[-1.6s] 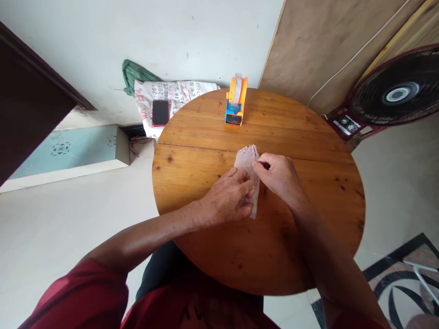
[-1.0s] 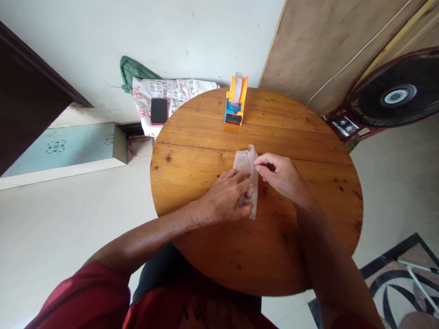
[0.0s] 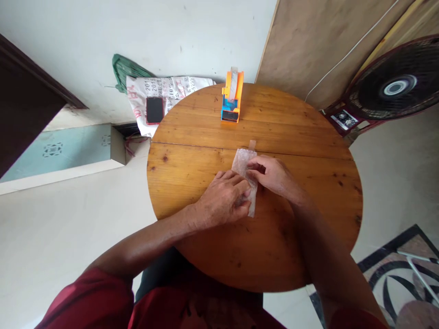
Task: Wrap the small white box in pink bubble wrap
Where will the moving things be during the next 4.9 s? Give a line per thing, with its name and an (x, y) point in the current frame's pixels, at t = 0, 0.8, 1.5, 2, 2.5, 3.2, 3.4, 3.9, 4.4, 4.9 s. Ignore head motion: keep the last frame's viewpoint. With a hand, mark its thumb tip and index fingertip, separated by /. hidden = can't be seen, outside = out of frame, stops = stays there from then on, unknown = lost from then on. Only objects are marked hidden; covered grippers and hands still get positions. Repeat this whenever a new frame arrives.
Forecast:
pink bubble wrap sheet: (245, 169) (246, 171) (249, 170) (249, 172) (247, 181) (248, 195) (246, 201) (244, 207) (243, 210) (240, 208)
left hand: (246, 201)/(244, 199) (246, 201)/(245, 198) (246, 200)/(245, 198) (245, 198)/(244, 195) (242, 198)/(239, 192) (241, 197)/(234, 171) (239, 197)/(240, 177) (241, 201)/(246, 190) (238, 201)/(239, 196) (228, 213)/(241, 200)
right hand: (249, 172)/(247, 170) (247, 157)/(256, 164) (253, 152)/(264, 156) (255, 157)/(266, 160) (259, 177)/(266, 178) (257, 205)/(263, 208) (255, 213)/(262, 217) (252, 218)/(259, 222) (249, 223)/(254, 232) (249, 223)/(245, 230)

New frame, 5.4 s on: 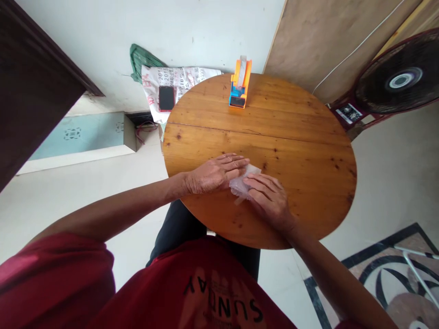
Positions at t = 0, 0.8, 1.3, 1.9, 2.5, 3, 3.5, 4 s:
pink bubble wrap sheet: (243, 182) (241, 181) (251, 170) (251, 162) (247, 162) stops
left hand: (235, 184)/(249, 175) (228, 179)/(251, 173) (243, 177)/(255, 169) (258, 153)/(258, 157) (253, 157)/(255, 156) (253, 153)/(250, 158) (252, 151)/(252, 155) (255, 165)/(256, 157)
right hand: (250, 193)/(243, 198) (250, 196)/(240, 195) (252, 186)/(260, 159) (255, 164)/(264, 143) (255, 166)/(255, 156) (254, 163)/(253, 161) (253, 164)/(253, 161) (258, 160)/(265, 151)

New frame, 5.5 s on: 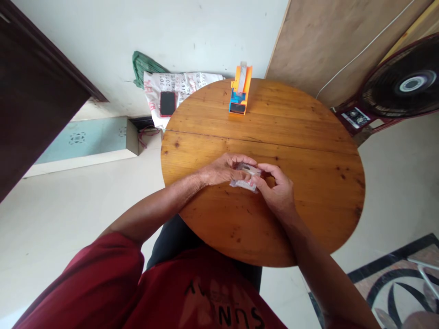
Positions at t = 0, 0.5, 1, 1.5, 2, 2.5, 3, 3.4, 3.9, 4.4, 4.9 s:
left hand: (252, 180)/(256, 166) (251, 180)/(257, 170) (255, 182)/(257, 173) (254, 182)/(256, 172) (244, 181)/(256, 173) (243, 178)/(256, 171) (243, 178)/(256, 171) (244, 178)/(256, 171) (246, 175)/(256, 169) (251, 173)/(256, 165) (252, 174)/(255, 164)
right hand: (254, 177)/(258, 167) (256, 174)/(258, 166) (258, 172)/(253, 174) (255, 179)/(249, 177) (255, 182)/(248, 180) (254, 185)/(246, 182) (256, 188)/(247, 182) (264, 184)/(265, 169) (250, 187)/(258, 163) stops

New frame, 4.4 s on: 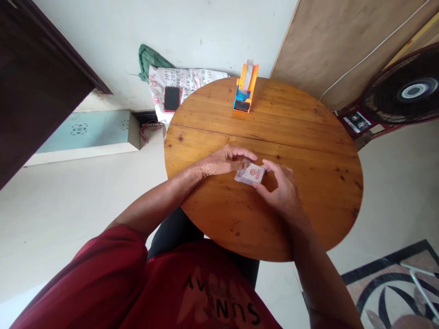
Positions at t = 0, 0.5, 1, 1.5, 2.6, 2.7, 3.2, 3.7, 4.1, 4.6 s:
right hand: (255, 181)/(261, 161) (254, 182)/(260, 162) (258, 181)/(263, 163) (256, 174)/(254, 173) (258, 176)/(251, 176) (260, 176)/(253, 176) (255, 183)/(264, 157) (253, 183)/(261, 162) (259, 178)/(260, 172) (257, 174)/(255, 171)

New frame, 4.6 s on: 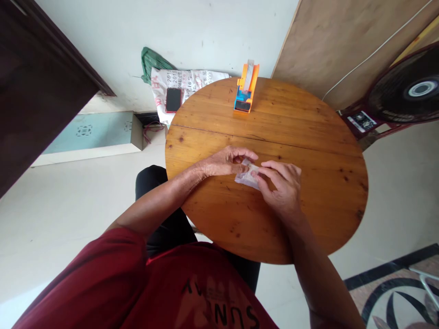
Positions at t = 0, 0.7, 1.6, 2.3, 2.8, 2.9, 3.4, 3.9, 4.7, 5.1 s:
left hand: (252, 172)/(258, 162) (256, 178)/(261, 165) (254, 178)/(261, 165) (254, 179)/(262, 164) (248, 164)/(252, 154) (249, 166)/(252, 156) (252, 171)/(255, 160) (245, 172)/(249, 163) (246, 185)/(252, 161) (248, 185)/(254, 169)
right hand: (258, 174)/(256, 172) (261, 174)/(257, 174) (259, 176)/(254, 178) (260, 181)/(255, 182) (254, 186)/(263, 160) (253, 187)/(261, 160) (253, 184)/(258, 160) (253, 184)/(261, 157) stops

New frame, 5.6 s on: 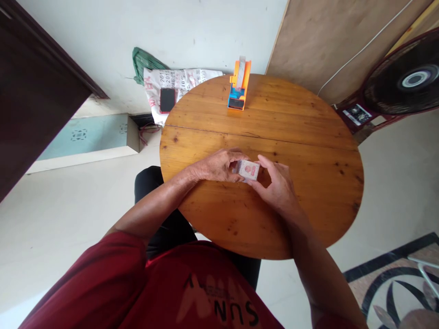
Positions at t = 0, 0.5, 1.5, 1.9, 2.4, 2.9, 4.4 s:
left hand: (243, 182)/(250, 168) (246, 183)/(249, 171) (242, 184)/(250, 160) (244, 185)/(252, 164) (247, 178)/(248, 157) (248, 179)/(249, 155) (241, 184)/(263, 146)
right hand: (249, 178)/(255, 155) (248, 179)/(255, 154) (253, 176)/(254, 167) (251, 171)/(251, 168) (255, 169)/(251, 171) (259, 169)/(255, 170) (278, 163)/(275, 162)

